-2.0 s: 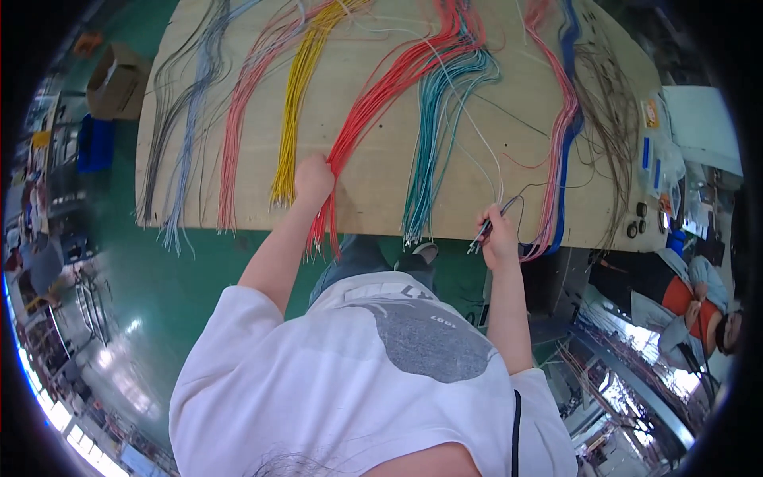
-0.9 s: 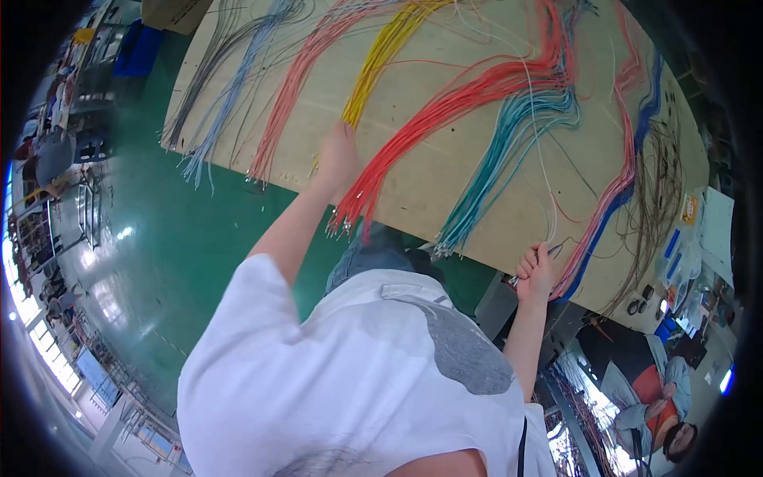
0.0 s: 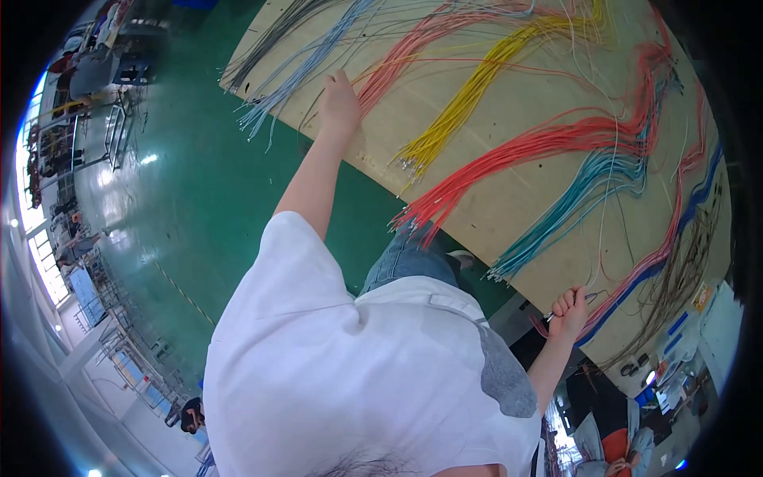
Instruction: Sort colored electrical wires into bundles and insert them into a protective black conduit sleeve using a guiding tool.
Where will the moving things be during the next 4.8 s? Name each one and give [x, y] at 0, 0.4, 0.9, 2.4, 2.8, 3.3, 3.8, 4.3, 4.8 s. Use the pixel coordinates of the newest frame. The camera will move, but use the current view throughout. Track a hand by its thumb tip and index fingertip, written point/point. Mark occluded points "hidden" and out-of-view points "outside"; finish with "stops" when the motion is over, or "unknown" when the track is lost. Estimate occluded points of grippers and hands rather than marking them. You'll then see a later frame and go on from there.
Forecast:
bunch of multicolored wires: [590, 283] [592, 278] [597, 287] [626, 352] [628, 338] [613, 351] [615, 339] [605, 334] [583, 395]
left hand: [348, 91]/[343, 80] [342, 81]/[333, 77] [341, 47]/[337, 54] [623, 359]/[614, 368] [636, 336]/[626, 347] [636, 329]/[628, 343] [619, 336]/[613, 349] [610, 332]/[604, 332] [551, 431]/[556, 425]

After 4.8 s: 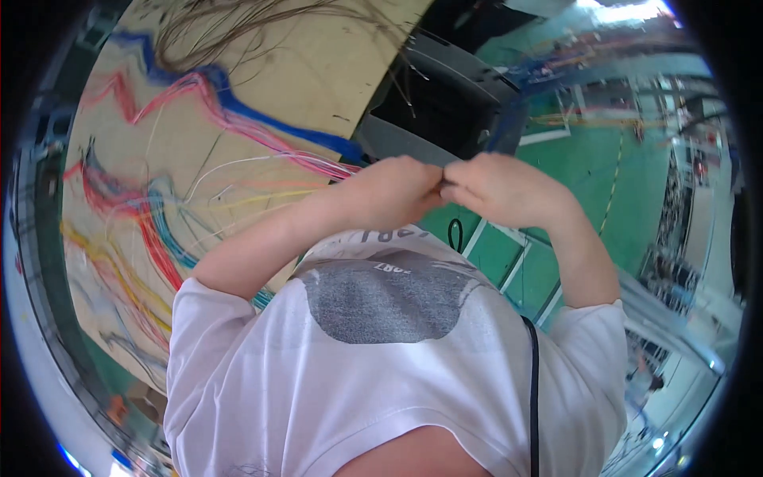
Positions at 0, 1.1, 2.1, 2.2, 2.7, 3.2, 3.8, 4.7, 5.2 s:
bunch of multicolored wires: [340, 179] [353, 215] [370, 245] [369, 245] [403, 225] [411, 214] [414, 157] [388, 182] [388, 199]
long blue wire: hidden hidden [404, 233] [406, 221] [425, 255] [455, 245] [430, 216] hidden hidden
left hand: [442, 198]/[435, 181] [384, 187]/[382, 199] [401, 229]/[398, 243] [405, 225]/[404, 237] [426, 228]/[422, 235] [446, 206]/[443, 215] [435, 138]/[438, 149] [402, 180]/[409, 195] [401, 195]/[407, 207]
right hand: [457, 192]/[462, 187] [504, 312]/[505, 311] [409, 232]/[407, 233] [409, 229]/[407, 229] [432, 236]/[431, 233] [509, 260]/[505, 258] [433, 276]/[434, 278] [424, 155]/[422, 153] [426, 153]/[426, 152]

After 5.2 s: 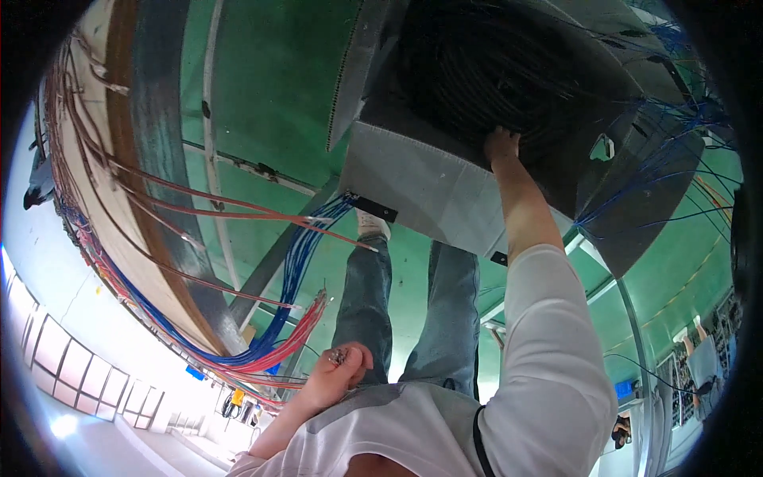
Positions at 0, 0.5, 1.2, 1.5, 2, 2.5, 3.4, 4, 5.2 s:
bunch of multicolored wires: [330, 364] outside hidden outside hidden hidden hidden hidden hidden
left hand: [359, 349]/[367, 368] outside unknown
right hand: [494, 142]/[496, 136] [666, 239]/[644, 263] unknown

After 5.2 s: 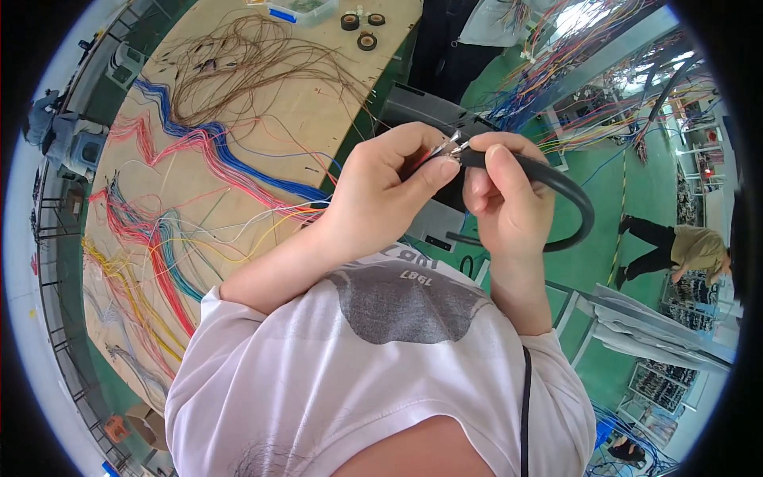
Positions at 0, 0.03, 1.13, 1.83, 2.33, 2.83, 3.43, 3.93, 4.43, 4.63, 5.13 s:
bunch of multicolored wires: [427, 161] [426, 160] [414, 177] [442, 161] [449, 159] [460, 164] [459, 163] [461, 155] [462, 162] [466, 154] [470, 156]
black conduit sleeve: [582, 203] [578, 204] [574, 194] [571, 170] [570, 170] [554, 168] [566, 183] [586, 195] [592, 187] [574, 169] [580, 173]
left hand: [453, 165]/[450, 161] [453, 164]/[451, 160] [421, 141]/[434, 168] [435, 162]/[435, 155] [439, 166]/[434, 171] [445, 171]/[453, 159] [445, 179]/[461, 158] [441, 179]/[461, 136] [462, 162]/[462, 176] [463, 157]/[460, 165] [463, 159]/[462, 159]
right hand: [493, 150]/[474, 144] [494, 150]/[473, 143] [462, 157]/[446, 154] [511, 137]/[487, 136] [510, 148]/[487, 141] [524, 149]/[495, 140] [511, 156]/[490, 146] [517, 148]/[495, 139] [488, 149]/[495, 140] [523, 138]/[498, 134] [520, 142]/[496, 137]

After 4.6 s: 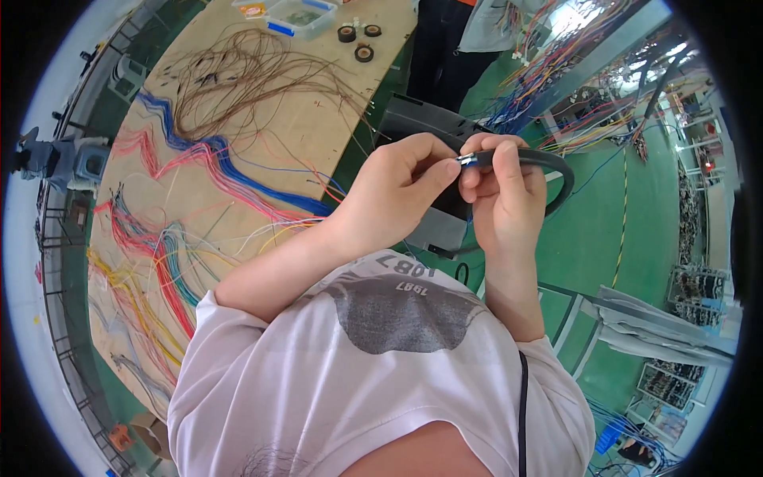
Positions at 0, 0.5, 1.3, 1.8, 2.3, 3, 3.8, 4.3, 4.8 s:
bunch of multicolored wires: [459, 163] [462, 166] [353, 204] [502, 206] [497, 194] [522, 210] [485, 239] [518, 260] [558, 283]
black conduit sleeve: [565, 173] [571, 177] [574, 191] [653, 193] [606, 180] [638, 191] [651, 155] [693, 251] [681, 246]
left hand: [455, 167]/[454, 175] [456, 169]/[455, 169] [464, 120]/[478, 136] [480, 210]/[463, 234] [480, 198]/[469, 219] [495, 220]/[475, 233] [350, 118]/[348, 118] [434, 201]/[429, 208] [498, 272]/[492, 263]
right hand: [514, 145]/[489, 143] [510, 150]/[487, 146] [502, 158]/[469, 163] [656, 185]/[639, 176] [594, 167]/[576, 178] [641, 186]/[629, 190] [675, 201]/[664, 223] [722, 286]/[708, 300] unknown

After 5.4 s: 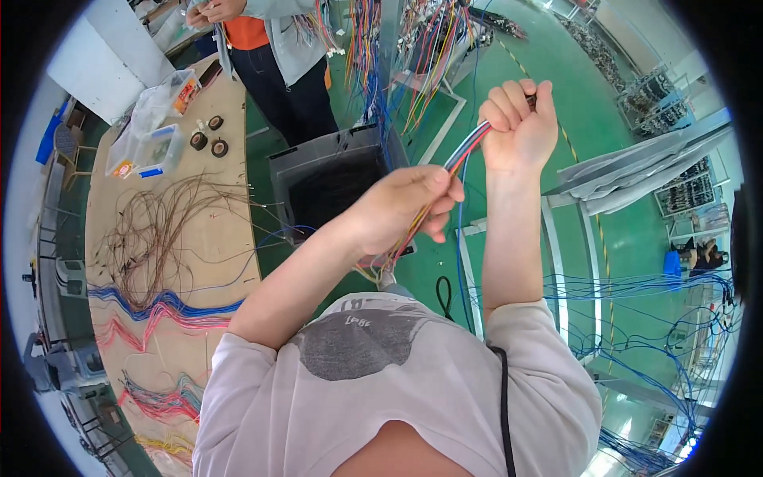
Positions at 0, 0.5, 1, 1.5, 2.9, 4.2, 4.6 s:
bunch of multicolored wires: [451, 171] [440, 171] [386, 248] [458, 188] [422, 183] [418, 207] [450, 175]
black conduit sleeve: [532, 98] [530, 106] [487, 117] [576, 62] hidden hidden [519, 87]
left hand: [443, 167]/[458, 196] [430, 177]/[439, 201] [433, 184]/[435, 206] [434, 205]/[437, 225] [425, 168]/[435, 191] [472, 348]/[467, 355] [451, 232]/[438, 215]
right hand: [553, 84]/[536, 95] [522, 100]/[496, 107] [474, 123]/[462, 142] [580, 49]/[574, 60] [480, 78]/[474, 98] [531, 69]/[540, 71] [528, 77]/[513, 94]

